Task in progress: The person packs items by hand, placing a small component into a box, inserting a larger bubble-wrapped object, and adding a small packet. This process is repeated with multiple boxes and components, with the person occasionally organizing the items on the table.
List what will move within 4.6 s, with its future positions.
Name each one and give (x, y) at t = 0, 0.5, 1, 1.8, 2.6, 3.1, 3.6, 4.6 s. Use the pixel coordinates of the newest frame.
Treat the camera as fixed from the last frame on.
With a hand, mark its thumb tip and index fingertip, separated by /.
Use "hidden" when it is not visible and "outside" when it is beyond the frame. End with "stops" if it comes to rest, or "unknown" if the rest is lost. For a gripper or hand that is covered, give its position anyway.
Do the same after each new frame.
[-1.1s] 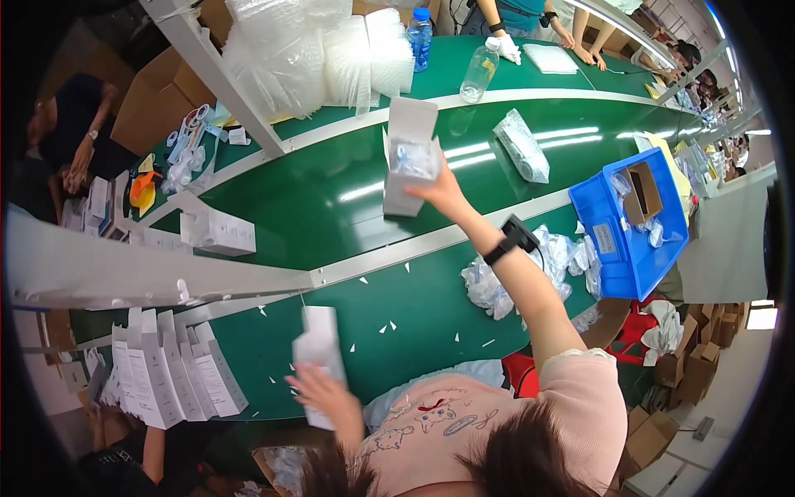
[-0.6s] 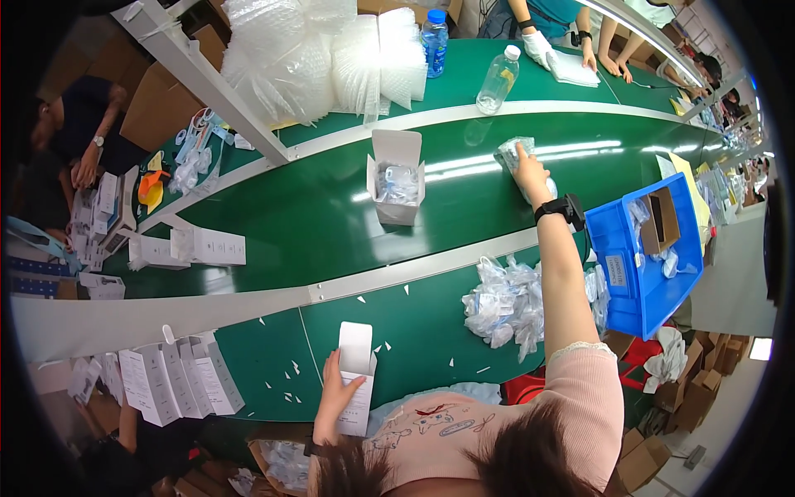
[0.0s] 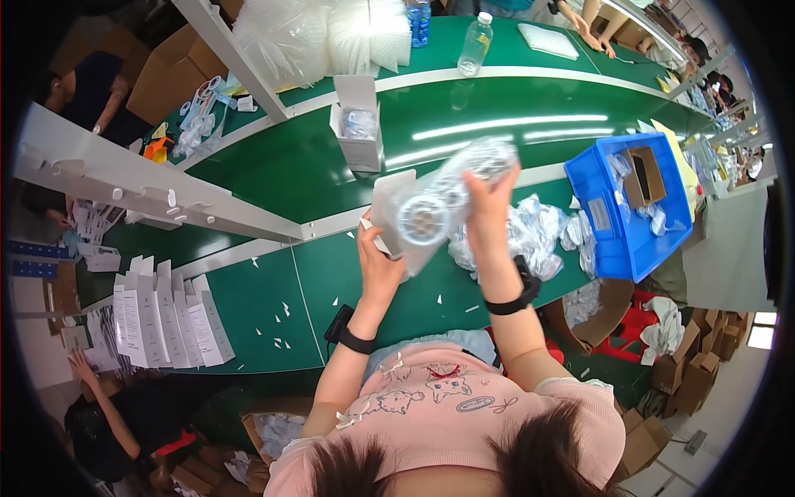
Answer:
open white carton: (390, 221) (378, 247) (375, 246) (391, 246) (388, 245) (405, 256) (422, 111) (377, 102)
bubble-wrapped item: (450, 196) (376, 262) (354, 277) (369, 277) (369, 271) (389, 280) (418, 103) (388, 89)
small plastic packet: hidden hidden (512, 214) (395, 261) hidden hidden hidden hidden
open white carton: hidden hidden hidden hidden hidden hidden (308, 341) (366, 302)
left hand: (416, 252)/(380, 228) (405, 277)/(363, 270) (376, 278)/(341, 256) (364, 281)/(373, 266) (364, 268)/(357, 268) (168, 308)/(128, 303) (296, 374)/(271, 330) (377, 304)/(361, 261)
right hand: (466, 174)/(499, 145) (401, 271)/(392, 245) (506, 219)/(508, 210) (429, 272)/(408, 261) (394, 292)/(383, 284) (410, 306)/(412, 245) (412, 131)/(429, 98) (508, 236)/(528, 224)

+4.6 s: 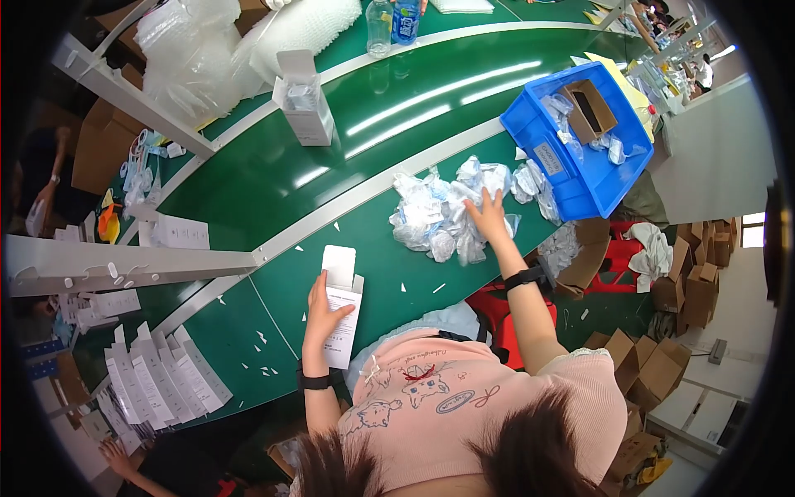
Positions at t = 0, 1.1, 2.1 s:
open white carton: (339, 311) (363, 314) (358, 320)
left hand: (351, 309)/(322, 272) (379, 309)/(346, 278) (203, 410)/(198, 412)
right hand: (463, 205)/(481, 187) (470, 208)/(477, 188) (375, 313)/(361, 294)

